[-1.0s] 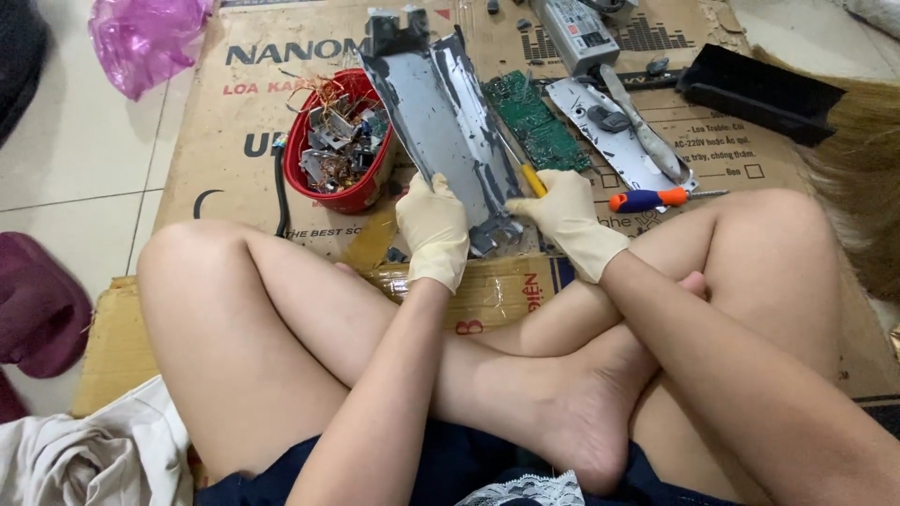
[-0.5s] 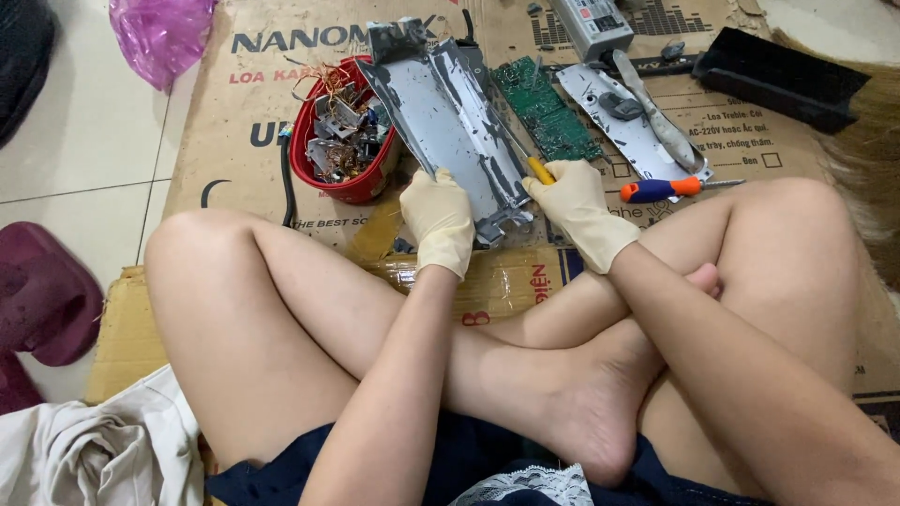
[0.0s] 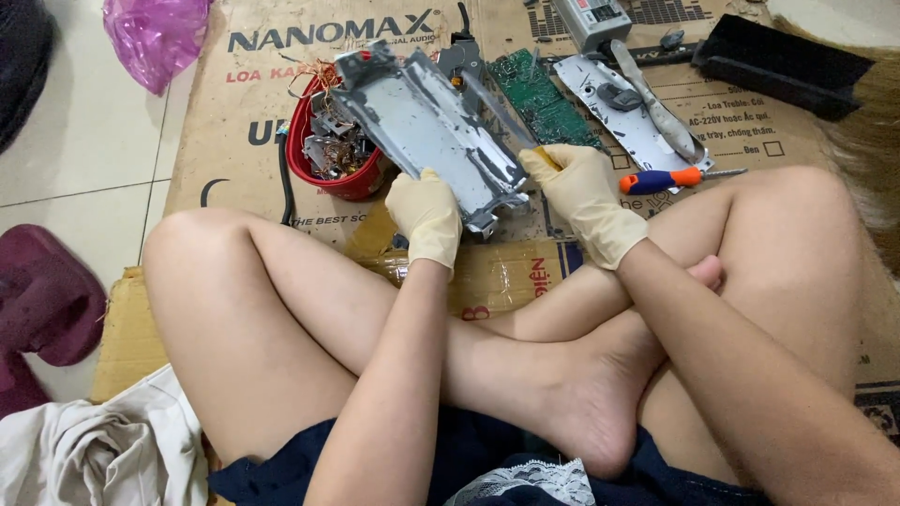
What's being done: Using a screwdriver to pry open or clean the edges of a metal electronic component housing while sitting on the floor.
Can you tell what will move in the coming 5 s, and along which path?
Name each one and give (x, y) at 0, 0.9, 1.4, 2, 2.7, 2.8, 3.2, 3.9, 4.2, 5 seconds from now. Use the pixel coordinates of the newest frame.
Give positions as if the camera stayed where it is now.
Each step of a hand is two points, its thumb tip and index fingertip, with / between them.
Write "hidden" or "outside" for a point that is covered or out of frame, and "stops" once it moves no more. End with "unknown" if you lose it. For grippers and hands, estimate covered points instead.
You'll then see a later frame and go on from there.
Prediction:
gray metal housing: (429, 132) (438, 139) (441, 136) (444, 136) (446, 138) (443, 132) (444, 128) (456, 145) (473, 153) (474, 145)
yellow-handled knife: (532, 142) (513, 169) (510, 173) (510, 171) (510, 172) (511, 165) (514, 164) (595, 112) (534, 165) (531, 174)
left hand: (425, 172)/(420, 182) (432, 168)/(423, 177) (433, 169)/(419, 177) (437, 167)/(423, 173) (436, 170)/(425, 177) (436, 162)/(424, 170) (436, 160)/(424, 170) (446, 179)/(437, 187) (452, 180)/(439, 186) (466, 176)/(447, 182)
right hand: (522, 165)/(530, 160) (524, 186)/(520, 156) (523, 188)/(520, 161) (526, 181)/(523, 155) (525, 183)/(525, 161) (526, 178)/(526, 158) (522, 172)/(518, 157) (597, 131)/(600, 120) (556, 178)/(551, 156) (545, 187)/(545, 160)

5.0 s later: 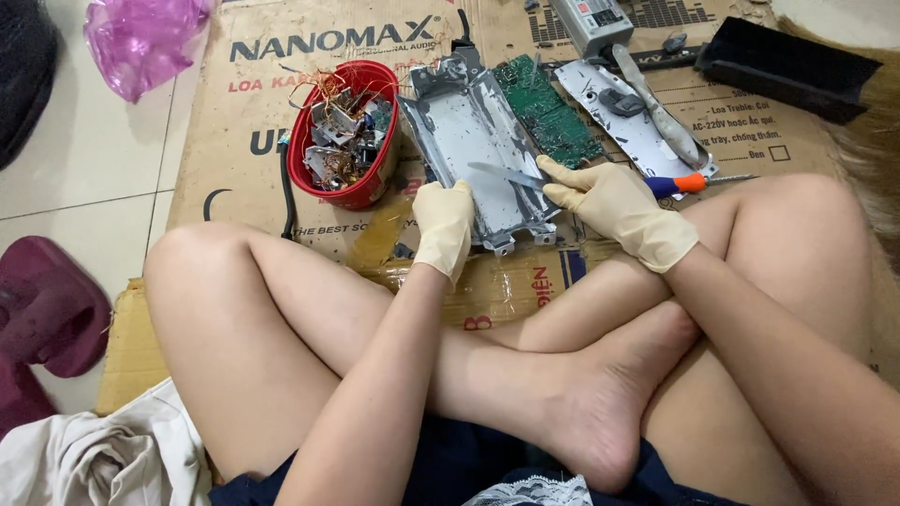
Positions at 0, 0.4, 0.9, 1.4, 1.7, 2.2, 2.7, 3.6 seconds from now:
yellow-handled knife: (530, 181) (530, 169) (529, 168) (523, 166) (528, 169) (531, 163) (528, 165) (561, 116)
left hand: (465, 183)/(447, 189) (470, 182)/(446, 187) (468, 181)/(446, 186) (462, 176)/(444, 181) (470, 180)/(453, 187) (475, 180)/(452, 187) (467, 182)/(455, 192) (447, 179)/(444, 188)
right hand: (545, 195)/(544, 167) (539, 185)/(547, 167) (540, 185)/(541, 160) (535, 180)/(537, 152) (537, 183)/(541, 159) (541, 180)/(543, 151) (541, 183)/(543, 154) (555, 147)/(559, 112)

